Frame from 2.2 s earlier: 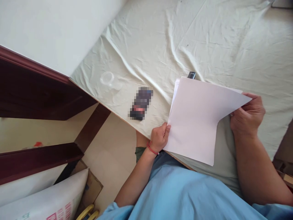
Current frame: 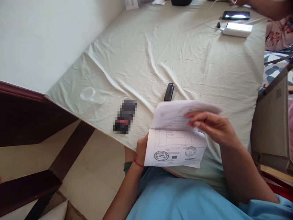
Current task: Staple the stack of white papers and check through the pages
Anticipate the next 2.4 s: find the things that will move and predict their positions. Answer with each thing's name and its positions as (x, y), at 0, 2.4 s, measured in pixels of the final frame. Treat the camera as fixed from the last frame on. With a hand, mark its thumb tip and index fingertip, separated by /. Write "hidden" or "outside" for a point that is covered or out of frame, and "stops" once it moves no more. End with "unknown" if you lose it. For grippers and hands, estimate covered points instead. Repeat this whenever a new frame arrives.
stack of white papers: (176, 133) (178, 127)
right hand: (196, 127)/(192, 124) (199, 107)/(203, 109)

